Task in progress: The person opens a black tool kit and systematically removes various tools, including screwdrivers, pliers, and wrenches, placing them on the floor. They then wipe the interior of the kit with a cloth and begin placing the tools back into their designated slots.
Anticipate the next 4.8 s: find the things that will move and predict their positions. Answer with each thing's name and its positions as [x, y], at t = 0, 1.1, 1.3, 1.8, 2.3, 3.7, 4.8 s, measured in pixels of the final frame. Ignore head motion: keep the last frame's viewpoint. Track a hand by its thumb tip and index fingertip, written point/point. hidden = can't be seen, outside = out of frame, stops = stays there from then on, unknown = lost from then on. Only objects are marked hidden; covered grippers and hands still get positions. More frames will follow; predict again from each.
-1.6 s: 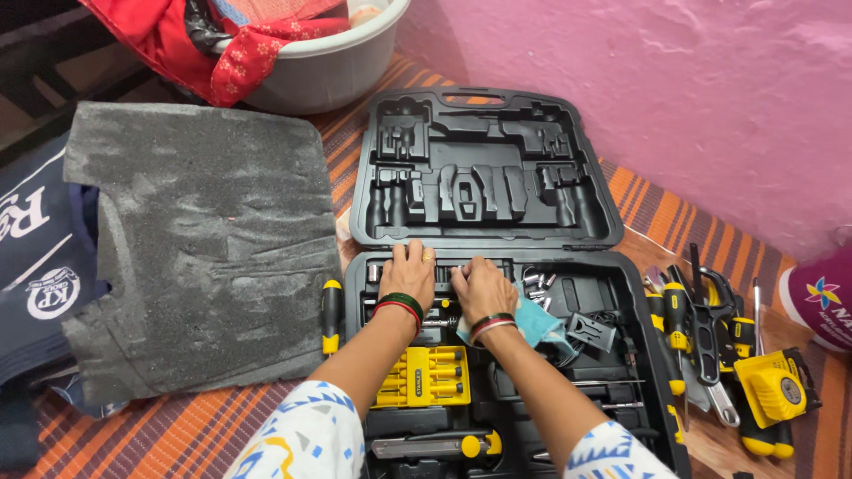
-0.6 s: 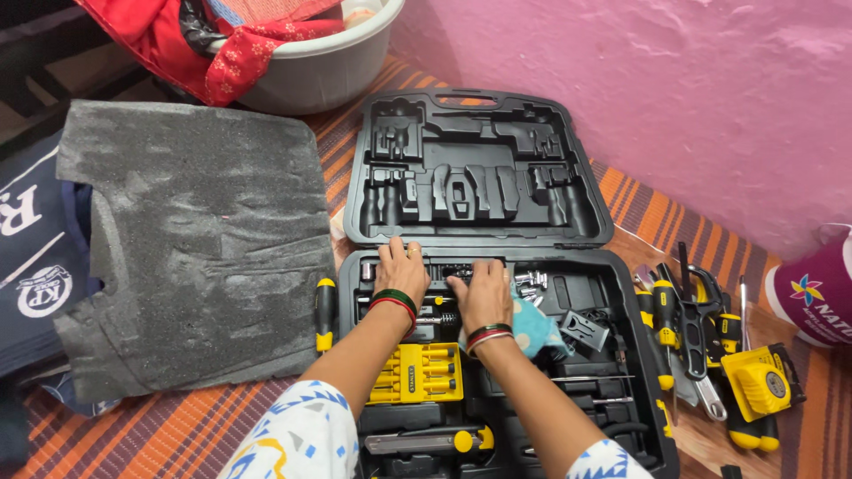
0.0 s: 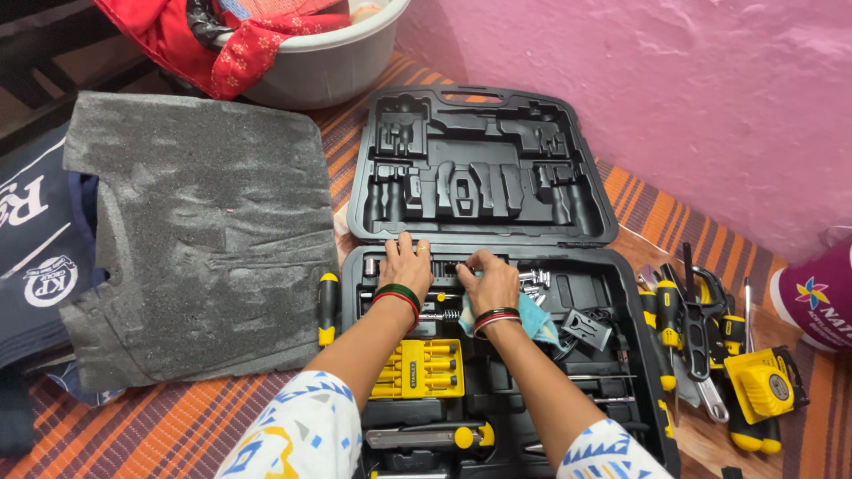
light blue dotted cloth: [532, 319] [560, 319] [559, 299] [554, 257] [557, 271] [507, 296] [495, 277]
left hand: [426, 272]/[423, 248] [425, 266]/[410, 249] [424, 266]/[403, 251] [419, 266]/[400, 254] [418, 266]/[399, 256] [403, 243]/[392, 250] [402, 305]/[385, 252]
right hand: [460, 266]/[471, 264] [487, 280]/[473, 267] [475, 279]/[452, 268] [477, 268]/[461, 268] [492, 275]/[460, 268] [422, 282]/[425, 258] [391, 264]/[414, 254]

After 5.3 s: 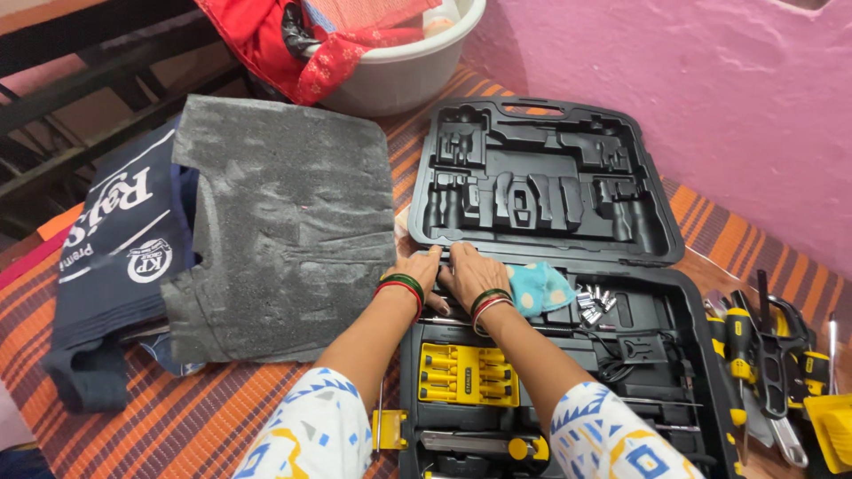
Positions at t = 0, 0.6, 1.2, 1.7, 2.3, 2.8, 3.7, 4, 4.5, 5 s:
light blue dotted cloth: [538, 287] [547, 293] [549, 287] [529, 278] [522, 274] [557, 274] [542, 270] [542, 274] [546, 305] [554, 298]
left hand: [440, 290]/[434, 250] [444, 314]/[433, 251] [446, 313]/[430, 256] [433, 305]/[418, 242] [428, 298]/[416, 244] [435, 300]/[423, 248] stops
right hand: [439, 266]/[455, 260] [454, 278]/[469, 266] [459, 267]/[471, 265] [430, 281]/[435, 262] [421, 269]/[436, 269] [490, 260]/[485, 248] [459, 260]/[471, 259] [460, 251]/[471, 260] [442, 268]/[476, 279] [460, 266]/[475, 273]

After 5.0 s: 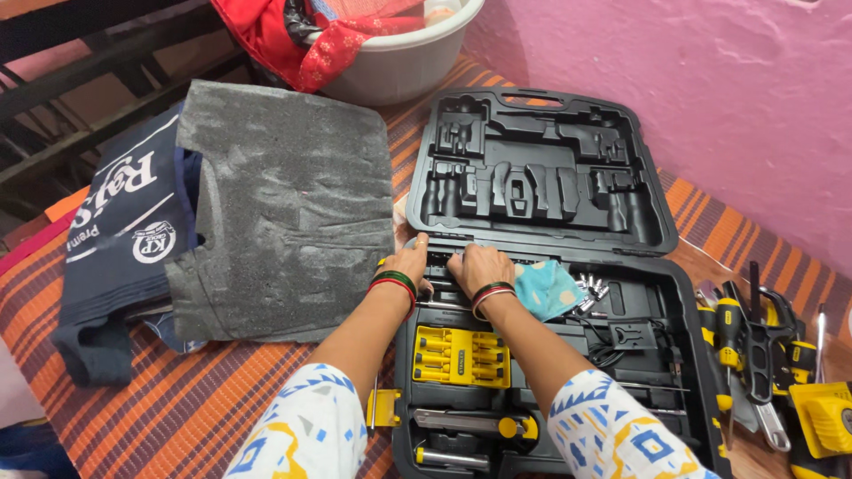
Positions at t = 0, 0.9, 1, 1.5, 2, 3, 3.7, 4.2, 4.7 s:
light blue dotted cloth: [547, 289] [548, 294] [548, 297] [550, 293] [541, 301] [544, 291] [614, 380] [623, 370] [550, 319]
small chrome socket: hidden hidden hidden [458, 262] [459, 259] [461, 252] [602, 296] hidden hidden
left hand: [427, 293]/[417, 242] [425, 296]/[418, 244] [426, 296]/[418, 245] [425, 296]/[420, 240] [429, 296]/[421, 238] [427, 294]/[419, 236] [595, 277]/[602, 286] [510, 250]/[517, 253] [426, 253]/[437, 229]
right hand: [455, 256]/[470, 263] [451, 258]/[467, 263] [450, 260]/[467, 265] [464, 254]/[468, 267] [438, 259]/[485, 249] [456, 255]/[465, 246] [598, 297]/[599, 304] [643, 273]/[637, 274] [444, 255]/[472, 249]

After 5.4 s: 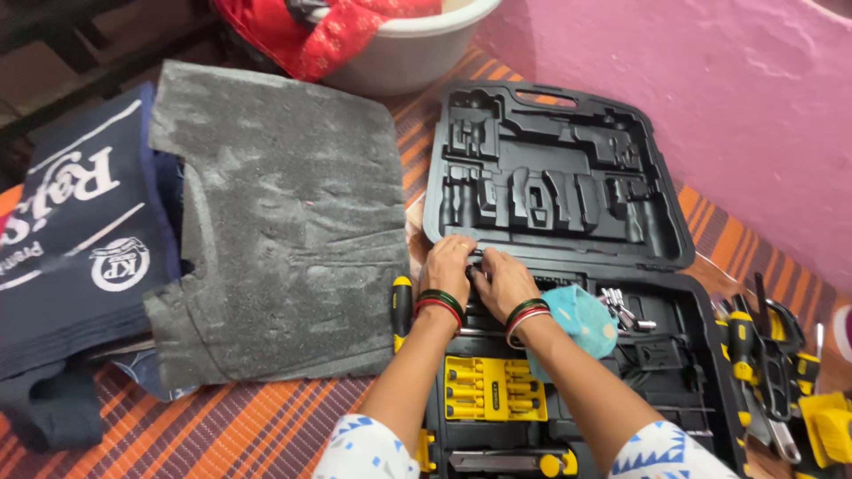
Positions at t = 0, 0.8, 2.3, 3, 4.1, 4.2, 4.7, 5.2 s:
light blue dotted cloth: [576, 322] [587, 367] outside [617, 385] [615, 353] [610, 342] [607, 312] [727, 438]
long yellow and black screwdriver: [401, 313] [393, 333] hidden [812, 365] stops
slim black tool with yellow ends: [499, 306] [499, 306] [499, 306] [487, 295] [476, 299] [474, 300] [470, 287] [723, 316]
left hand: [460, 259]/[472, 240] [403, 257]/[410, 246] [555, 311]/[560, 308] [459, 322]/[464, 297] [462, 329]/[469, 292] [464, 326]/[470, 292] [464, 328]/[465, 283] [513, 330]/[522, 310]
right hand: [474, 269]/[488, 266] [587, 291]/[602, 281] [807, 422]/[821, 416] [545, 327]/[558, 317] [532, 326]/[532, 309] [526, 327]/[530, 301] [533, 304]/[540, 298] [761, 380]/[783, 377]

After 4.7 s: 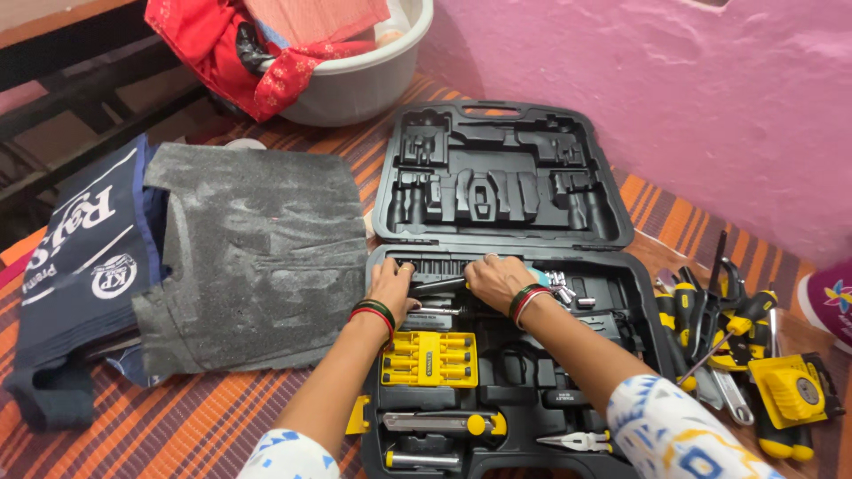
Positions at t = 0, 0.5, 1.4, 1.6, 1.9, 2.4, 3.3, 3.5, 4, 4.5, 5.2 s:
light blue dotted cloth: [539, 279] [671, 387] [613, 378] [616, 377] [625, 382] [624, 407] [709, 390] [787, 401] [785, 433] [736, 428] [707, 428]
slim black tool with yellow ends: [439, 283] [675, 281] hidden hidden hidden hidden hidden hidden hidden hidden hidden
black soldering iron with cord: [469, 313] [469, 313] [495, 314] [502, 313] [511, 310] [549, 304] [736, 284] [850, 331] stops
thin metal rod tool: [631, 381] [631, 381] [631, 381] [631, 381] [631, 381] [631, 381] [631, 381] [631, 381] [631, 381] [620, 373] [735, 373]
left hand: [416, 309]/[413, 270] [459, 306]/[466, 288] [493, 338]/[472, 300] [495, 339]/[471, 303] [489, 328]/[485, 297] [527, 326]/[519, 305] [644, 305]/[646, 280] [715, 304]/[739, 292] [666, 322]/[686, 311] [588, 380]/[571, 364] [568, 350]/[561, 325]
right hand: [474, 281]/[480, 275] [691, 327]/[714, 322] [507, 335]/[546, 304] [509, 335]/[547, 314] [520, 333]/[548, 311] [632, 350]/[604, 308] [760, 327]/[758, 320] outside [839, 378]/[819, 345] [637, 362]/[661, 363] [736, 354]/[724, 352]

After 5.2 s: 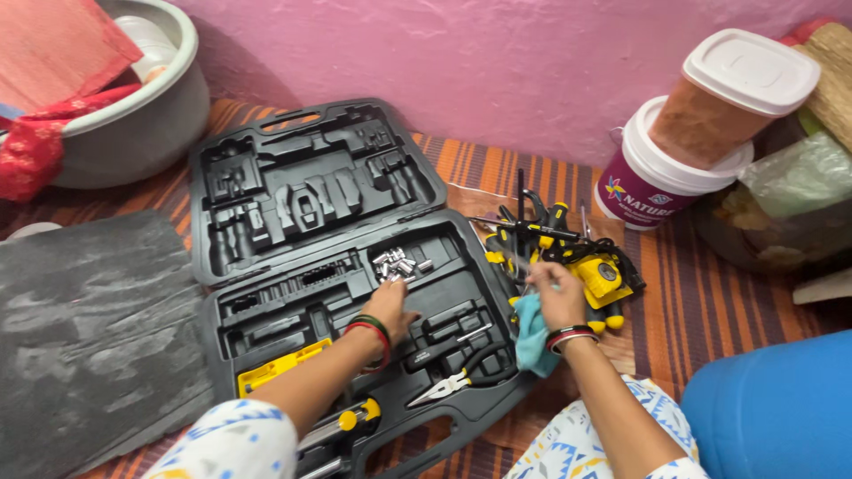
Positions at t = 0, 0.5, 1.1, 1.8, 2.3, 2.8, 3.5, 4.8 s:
light blue dotted cloth: [534, 334] [535, 334] [555, 338] [542, 342] [568, 392] [540, 391] [557, 367] [436, 373]
black-handled metal shaft tool: [443, 346] [456, 341] [455, 346] [539, 250] [538, 233] [538, 233] [538, 233] hidden
needle-nose pliers: [454, 383] [454, 383] [454, 383] [454, 383] [454, 383] [463, 375] [504, 300] hidden
left hand: [415, 315]/[404, 295] [423, 355]/[414, 336] [461, 382]/[431, 345] [425, 370]/[411, 341] [434, 394]/[404, 349] [475, 398]/[443, 371] [455, 300]/[434, 283] [289, 384]/[260, 356]
right hand: [535, 266]/[530, 268] [538, 273]/[538, 262] [461, 327]/[494, 328] [570, 269]/[552, 291] [496, 405]/[505, 343] [484, 367]/[502, 344] [529, 296]/[528, 308] [319, 418]/[309, 336]

